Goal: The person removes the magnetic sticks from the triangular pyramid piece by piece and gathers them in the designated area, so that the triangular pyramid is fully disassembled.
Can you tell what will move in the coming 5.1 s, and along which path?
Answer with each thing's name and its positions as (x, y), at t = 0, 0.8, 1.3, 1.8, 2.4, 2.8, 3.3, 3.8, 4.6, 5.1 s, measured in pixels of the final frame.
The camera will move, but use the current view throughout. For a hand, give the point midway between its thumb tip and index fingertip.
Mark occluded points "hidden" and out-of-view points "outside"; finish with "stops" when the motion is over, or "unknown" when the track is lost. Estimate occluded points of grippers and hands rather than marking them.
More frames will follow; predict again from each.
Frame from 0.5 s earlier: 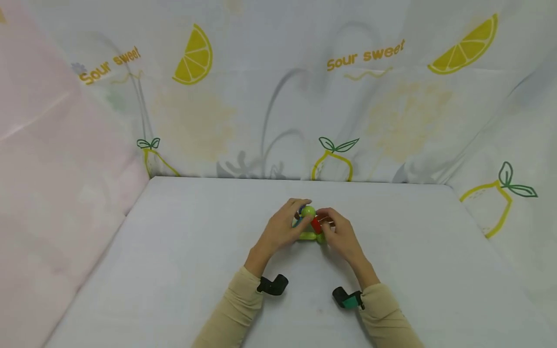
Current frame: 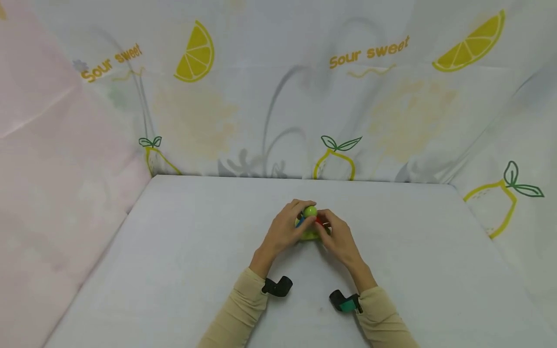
green magnetic ball: (311, 212) (278, 210) (274, 220) (273, 222) (274, 225) (274, 228) (272, 223) (277, 199) (279, 191) (279, 191)
blue magnetic stick: (300, 220) (288, 224) (285, 230) (285, 231) (288, 235) (288, 235) (289, 238) stops
blue magnetic stick: hidden (292, 210) (288, 215) (287, 217) (285, 221) (290, 214) stops
red magnetic stick: (319, 220) (340, 218) (342, 229) (345, 229) stops
left hand: (311, 212) (275, 207) (270, 217) (272, 220) (273, 225) (274, 228) (272, 224) (276, 197) (273, 200) (294, 245)
right hand: (309, 221) (337, 212) (342, 228) (307, 221) (280, 221) (286, 214) (283, 239) (282, 242) (290, 236) (296, 246)

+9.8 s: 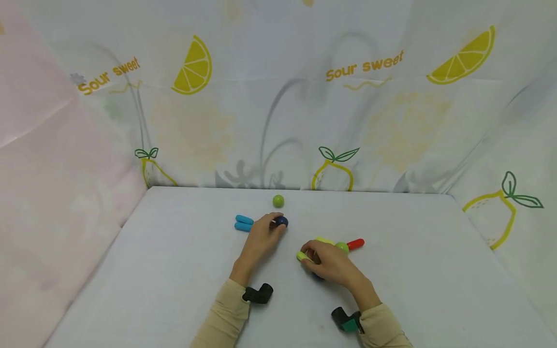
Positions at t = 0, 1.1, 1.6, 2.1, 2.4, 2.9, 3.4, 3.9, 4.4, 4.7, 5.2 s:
green magnetic ball: (342, 248) (342, 248) (342, 248) (342, 248) (342, 248) (342, 248) (347, 247) hidden hidden hidden (322, 258)
dark blue magnetic ball: (282, 222) (268, 200) stops
dark blue magnetic ball: (316, 271) (315, 258) (314, 252) (311, 255) (309, 257) (306, 260) (312, 258) (313, 258) (307, 254) (300, 246) (295, 210)
red magnetic stick: (356, 244) (356, 244) (356, 244) (356, 244) (356, 244) (356, 244) (364, 253) (369, 252) (365, 254) (362, 252) (348, 246)
yellow-green magnetic stick: (303, 256) (299, 254) (296, 251) (296, 254) (294, 255) (289, 256) (247, 235) (243, 231) stops
yellow-green magnetic stick: (326, 241) (326, 241) (326, 241) (326, 241) (326, 241) (326, 241) (333, 235) (330, 235) (326, 234) (325, 234) (310, 244)
yellow-green magnetic stick: hidden hidden hidden (322, 253) (320, 255) (316, 257) (325, 254) (328, 253) (322, 251) (320, 254) (310, 269)
left hand: (281, 223) (268, 198) (295, 251) (291, 254) (288, 254) (280, 252) (241, 235) (239, 230) (308, 254) (301, 247) (295, 212)

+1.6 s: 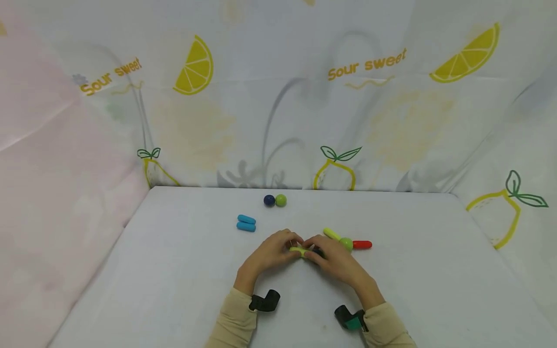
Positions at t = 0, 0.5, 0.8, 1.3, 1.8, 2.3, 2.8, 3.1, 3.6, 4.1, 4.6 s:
green magnetic ball: (346, 245) (346, 245) (346, 245) (346, 245) (350, 247) hidden hidden hidden (324, 258) (320, 260) (324, 252)
dark blue magnetic ball: (316, 252) (313, 255) (311, 256) (308, 259) (313, 257) (315, 258) (308, 253) (301, 246) (296, 210) (292, 199) (292, 201)
red magnetic stick: (362, 245) (362, 245) (362, 245) (362, 245) (366, 253) (371, 252) (367, 254) (365, 252) (351, 246) (342, 242) (327, 242)
yellow-green magnetic stick: (298, 250) (299, 254) (296, 255) (291, 256) (249, 234) (245, 231) stops
yellow-green magnetic stick: (332, 234) (332, 234) (332, 234) (332, 234) (335, 235) (332, 235) (328, 234) (328, 234) (313, 243) (306, 248) (308, 248)
yellow-green magnetic stick: hidden (324, 253) (322, 254) (318, 257) (327, 254) (330, 253) (324, 251) (322, 254) (312, 269) (309, 273) (314, 267)
left hand: (297, 250) (293, 253) (290, 254) (282, 252) (243, 235) (241, 229) (310, 254) (303, 247) (297, 212) (293, 201) (298, 214)

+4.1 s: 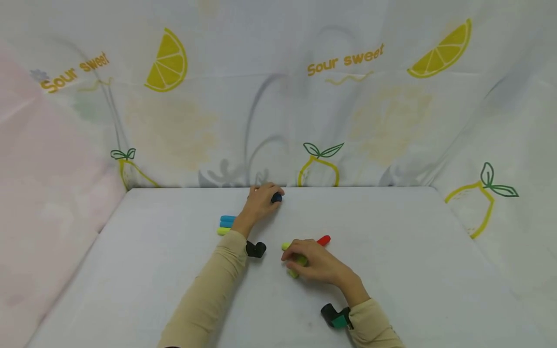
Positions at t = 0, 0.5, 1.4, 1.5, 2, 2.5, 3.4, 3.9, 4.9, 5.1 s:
red magnetic stick: (324, 241) (309, 240) (284, 240) (282, 242) (283, 245) (284, 244) (285, 247) (286, 250) (245, 244) (228, 244)
yellow-green magnetic stick: (287, 247) (290, 248) (283, 255) (280, 255) (253, 248) (226, 241) stops
yellow-green magnetic stick: (293, 272) (299, 266) (307, 259) (308, 258) (313, 254) (314, 253) stops
left hand: (277, 199) (282, 213) (280, 257) (279, 257) (253, 248) (223, 241) (246, 233) (287, 252) (244, 247) (227, 247)
right hand: (280, 266) (301, 244) (290, 254) (289, 255) (292, 254) (295, 252) (295, 251) (295, 251) (299, 250) (300, 251)

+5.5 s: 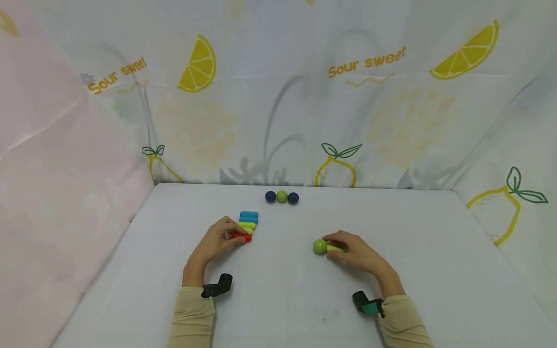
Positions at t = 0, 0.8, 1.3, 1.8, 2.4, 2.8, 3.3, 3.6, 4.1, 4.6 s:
green magnetic ball: (320, 246) (316, 249) (315, 247) (315, 230) (308, 197) stops
yellow-green magnetic stick: (335, 249) (331, 252) (327, 252) (327, 252) (327, 252) (328, 253) (331, 264) (325, 255) (316, 250) (295, 245)
left hand: (241, 239) (285, 242) (314, 249) (314, 230) (306, 198) (303, 198) (305, 202) (315, 233) (313, 253) (293, 249)

